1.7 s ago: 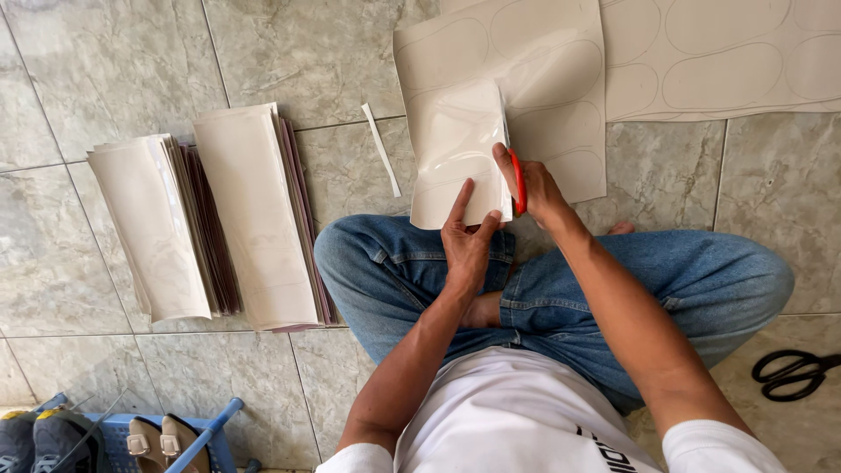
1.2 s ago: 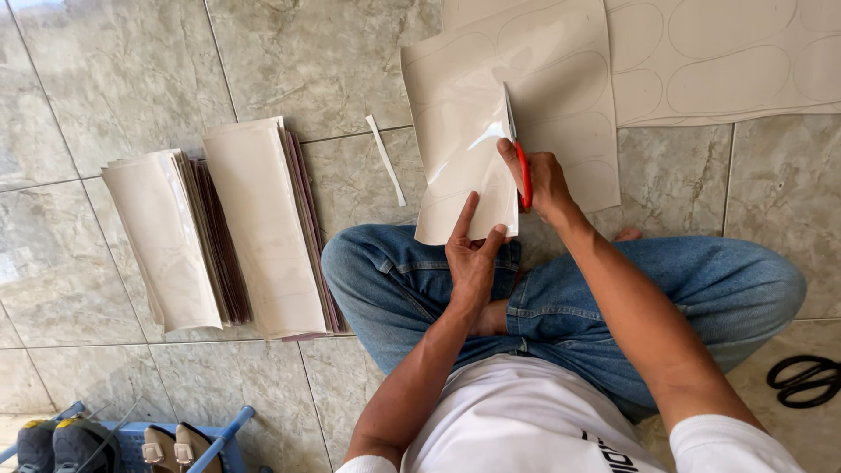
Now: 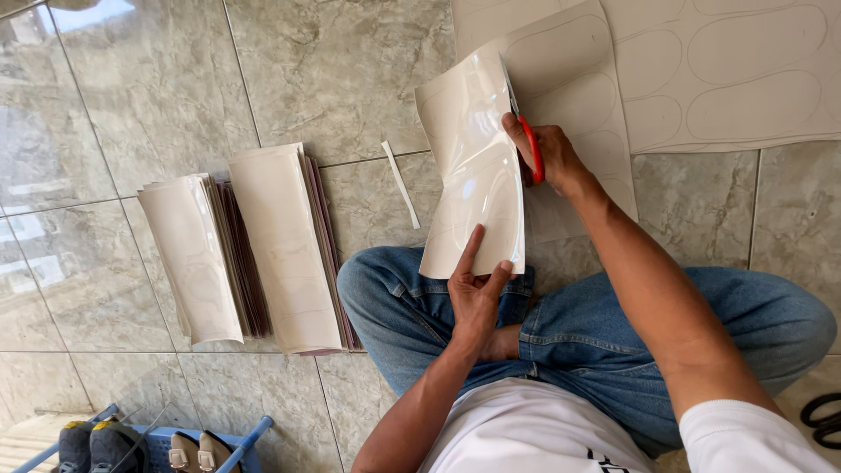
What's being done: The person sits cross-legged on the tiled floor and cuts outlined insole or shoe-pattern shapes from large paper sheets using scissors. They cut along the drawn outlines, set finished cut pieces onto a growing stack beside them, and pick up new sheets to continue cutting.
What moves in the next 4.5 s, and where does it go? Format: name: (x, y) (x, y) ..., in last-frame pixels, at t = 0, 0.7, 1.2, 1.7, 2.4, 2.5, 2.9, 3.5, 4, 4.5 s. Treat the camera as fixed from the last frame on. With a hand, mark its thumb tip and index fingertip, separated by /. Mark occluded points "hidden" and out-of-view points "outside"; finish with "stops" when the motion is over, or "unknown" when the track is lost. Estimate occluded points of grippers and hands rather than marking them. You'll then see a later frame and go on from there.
red and yellow scissors: (524, 127) (542, 167) (499, 74) (681, 114) (637, 143) (620, 141) (587, 225) (639, 164) (644, 172) (628, 187)
beige rectangular cut piece: (474, 166) (472, 240) (186, 222) (237, 235) (200, 271) (200, 271) (200, 271) (200, 271) hidden hidden
beige rectangular cut piece: (578, 112) (578, 112) (578, 112) (578, 112) (565, 127) (563, 128) (506, 214) (157, 229) (220, 245) (191, 258)
left hand: (508, 263)/(482, 226) (473, 294)/(467, 267) (269, 265)/(228, 258) (273, 284)/(250, 284) (407, 232)/(395, 212) (490, 239)/(480, 206) (510, 211)/(510, 175) (232, 248)/(199, 244) (278, 285)/(258, 272) (286, 255)/(252, 254)
right hand: (508, 120)/(533, 164) (520, 181)/(521, 176) (472, 113)/(478, 103) (642, 137)/(649, 133) (606, 156)/(646, 143) (589, 163)/(619, 150) (564, 210)/(562, 212) (610, 176)/(618, 177) (616, 181)/(626, 184) (599, 197)/(609, 198)

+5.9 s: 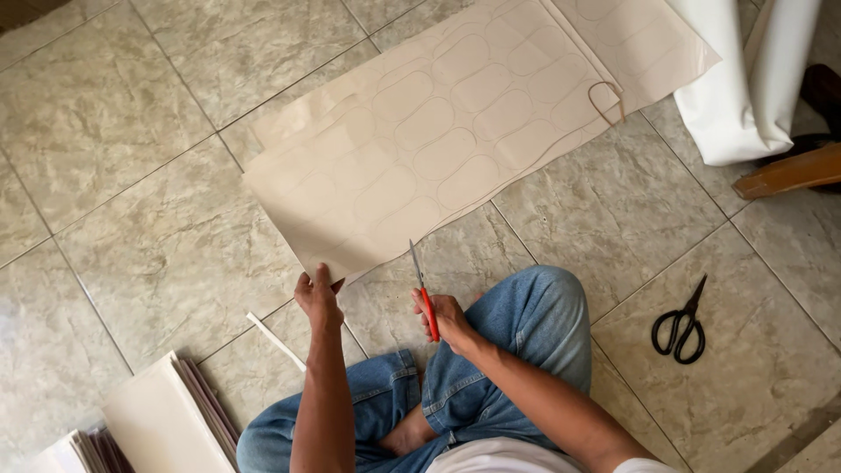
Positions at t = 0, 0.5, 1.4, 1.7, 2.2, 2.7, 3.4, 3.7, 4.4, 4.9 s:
red and yellow scissors: (424, 294) (432, 298) (429, 347) (434, 354) (420, 343) (402, 329) (387, 320) (378, 309) (365, 286) (357, 276)
large beige sheet with insole outlines: (427, 138) (391, 194) (411, 212) (415, 216) (413, 220) (416, 222) (416, 208) stops
left hand: (318, 254)/(323, 259) (319, 316)/(272, 334) (389, 325)/(373, 314) (388, 330)/(374, 320) (392, 341)/(374, 328) (395, 346)/(376, 333) (394, 359)/(374, 344) (395, 361)/(375, 346) (401, 362)/(368, 346) (405, 363)/(369, 349)
right hand: (411, 287)/(414, 312) (418, 297)/(427, 320) (418, 343)/(435, 375) (420, 353)/(446, 383) (404, 343)/(428, 371) (384, 325)/(400, 351) (375, 319)/(401, 345) (359, 305)/(394, 328) (348, 289)/(391, 307) (337, 277)/(380, 292)

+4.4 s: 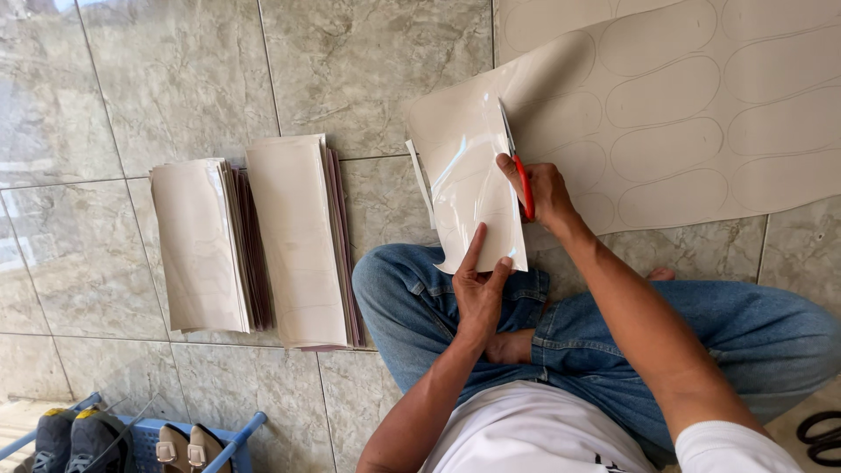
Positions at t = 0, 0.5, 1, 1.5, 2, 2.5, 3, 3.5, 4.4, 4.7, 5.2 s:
red and yellow scissors: (518, 164) (518, 149) (545, 151) (594, 180) (612, 173) (632, 173) (628, 180) (627, 180) (573, 238) (561, 260) (553, 245)
large beige sheet with insole outlines: (670, 125) (670, 125) (670, 125) (670, 125) (670, 125) (670, 125) (670, 125) (670, 125) (670, 125) (691, 93) (686, 121)
beige rectangular cut piece: (467, 177) (468, 176) (469, 215) (421, 250) (200, 245) (199, 258) (196, 250) stops
left hand: (509, 260)/(485, 224) (513, 264)/(486, 229) (488, 266)/(482, 240) (426, 248)/(423, 218) (235, 241)/(205, 235) (257, 285)/(228, 290) (233, 262)/(219, 269) (523, 206)/(503, 175) (523, 189)/(479, 150) (542, 168)/(537, 153) (537, 194)/(526, 173)
right hand: (502, 157)/(528, 201) (499, 138)/(528, 179) (530, 143)/(533, 177) (585, 194)/(601, 182) (603, 186)/(617, 169) (623, 188)/(639, 170) (613, 194)/(634, 173) (608, 182)/(632, 175) (567, 233)/(548, 249) (569, 248)/(538, 278) (552, 237)/(535, 266)

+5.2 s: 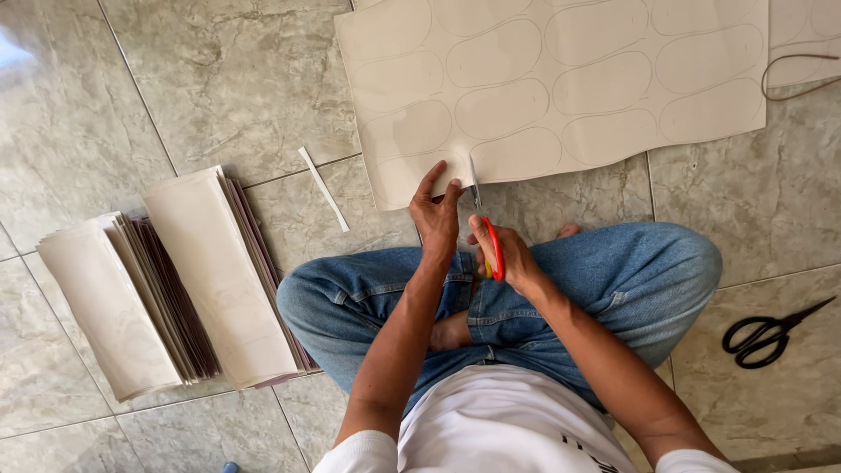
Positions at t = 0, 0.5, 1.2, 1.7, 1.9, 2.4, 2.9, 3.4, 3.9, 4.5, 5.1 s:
red and yellow scissors: (484, 226) (480, 219) (465, 196) (454, 181) (447, 159) (451, 140) (446, 113) (454, 112) (408, 38) (553, 98) outside
beige rectangular cut piece: hidden (397, 131) (390, 142) (394, 156) (395, 155) (402, 161) (404, 163) (422, 207) (276, 172) (179, 262) (133, 290)
left hand: (457, 181)/(444, 163) (450, 193)/(437, 174) (445, 212)/(433, 193) (443, 224)/(432, 204) (444, 227)/(432, 205) (456, 230)/(445, 210) (463, 239)/(452, 218) (465, 259)/(461, 239) (292, 251)/(260, 232) (203, 310)/(173, 314) (358, 273)/(340, 248)
right hand: (478, 219)/(474, 250) (468, 210)/(472, 245) (449, 182)/(452, 215) (437, 169)/(460, 208) (430, 150)/(454, 188) (429, 130)/(463, 168) (425, 102)/(459, 141) (438, 117)/(463, 140) (384, 77)/(401, 75) (529, 118)/(542, 121) outside

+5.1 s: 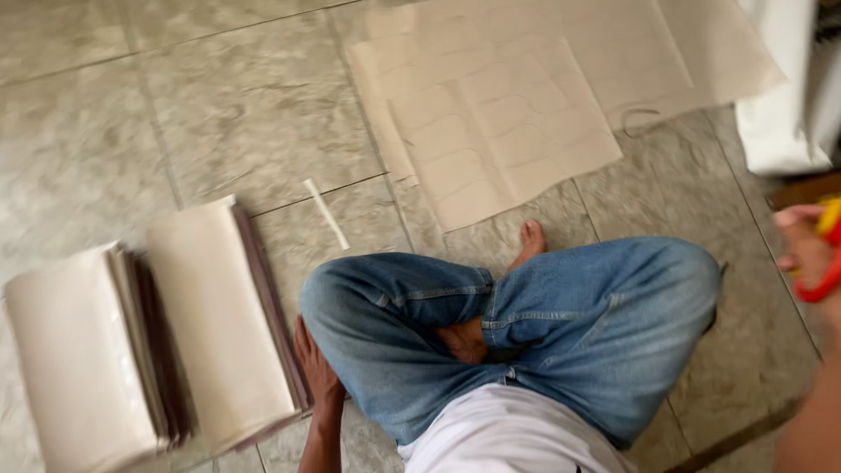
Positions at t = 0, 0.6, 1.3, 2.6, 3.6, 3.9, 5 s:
red and yellow scissors: (825, 250) (662, 123) (632, 128) (541, 35) (543, 38) (544, 39) (466, 61)
large beige sheet with insole outlines: (503, 138) (503, 138) (503, 138) (448, 148) (421, 217) (425, 249) (428, 243)
large beige sheet with insole outlines: (526, 53) (526, 53) (526, 53) (422, 63) (391, 152) (388, 182) (350, 179)
long beige pattern sheet: (716, 46) (716, 46) (716, 46) outside (396, 63) (387, 87) (345, 75)
thin brown cord: (637, 118) (637, 118) hidden (491, 67) (480, 111) (498, 132) (447, 112)
left hand: (341, 332)/(323, 306) (346, 366)/(319, 342) (336, 313)/(297, 319) (375, 246)/(362, 258) (398, 307)/(389, 308) (459, 353)/(411, 390) (416, 324)/(391, 364)
right hand: (771, 223)/(776, 227) (668, 146)/(687, 121) (618, 134)/(644, 132) (512, 53)/(533, 34) (636, 146)/(647, 145) (543, 62)/(559, 43) (473, 71)/(484, 65)

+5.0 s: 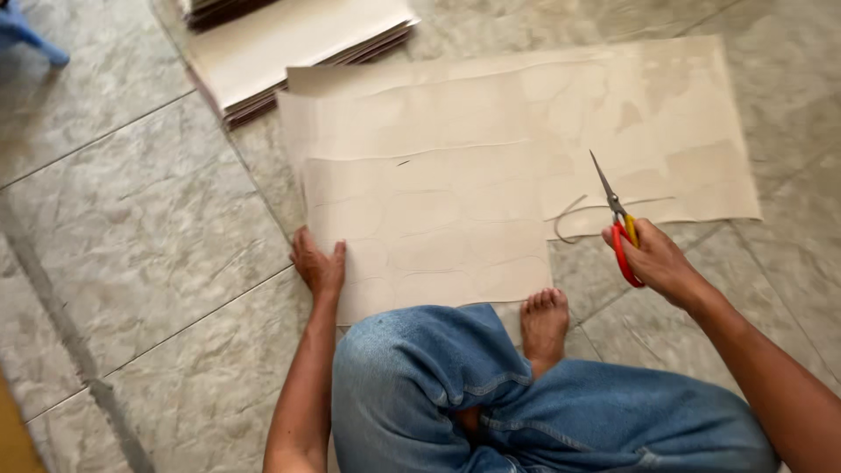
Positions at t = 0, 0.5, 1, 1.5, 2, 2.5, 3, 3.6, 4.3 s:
red and yellow scissors: (620, 219) outside (752, 195) (688, 109) (642, 175) (616, 216) (594, 196) (648, 201) (617, 186)
large beige sheet with insole outlines: (427, 230) (512, 168) (512, 184) (512, 184) (505, 180) (493, 176) (486, 178) (522, 179) (499, 154)
large beige sheet with insole outlines: (473, 138) (554, 109) (554, 111) (554, 111) (554, 111) (554, 111) (554, 111) (578, 97) (554, 101)
long beige pattern sheet: (578, 112) (665, 91) (645, 87) stops
thin brown cord: (565, 221) (636, 174) (657, 165) stops
left hand: (345, 230)/(303, 212) (428, 155)/(421, 140) (347, 197)/(342, 185) (432, 230)/(417, 213) (451, 240)/(429, 196) (446, 232)/(424, 191) (384, 193)/(344, 179) (401, 185)/(372, 176) (400, 183)/(394, 176)
right hand: (610, 228)/(624, 243) (839, 405)/(840, 399) (717, 221)/(746, 233) (656, 132)/(676, 132) (609, 185)/(624, 195) (588, 219)/(627, 220) (572, 210)/(595, 203) (627, 194)/(637, 199) (591, 179)/(612, 186)

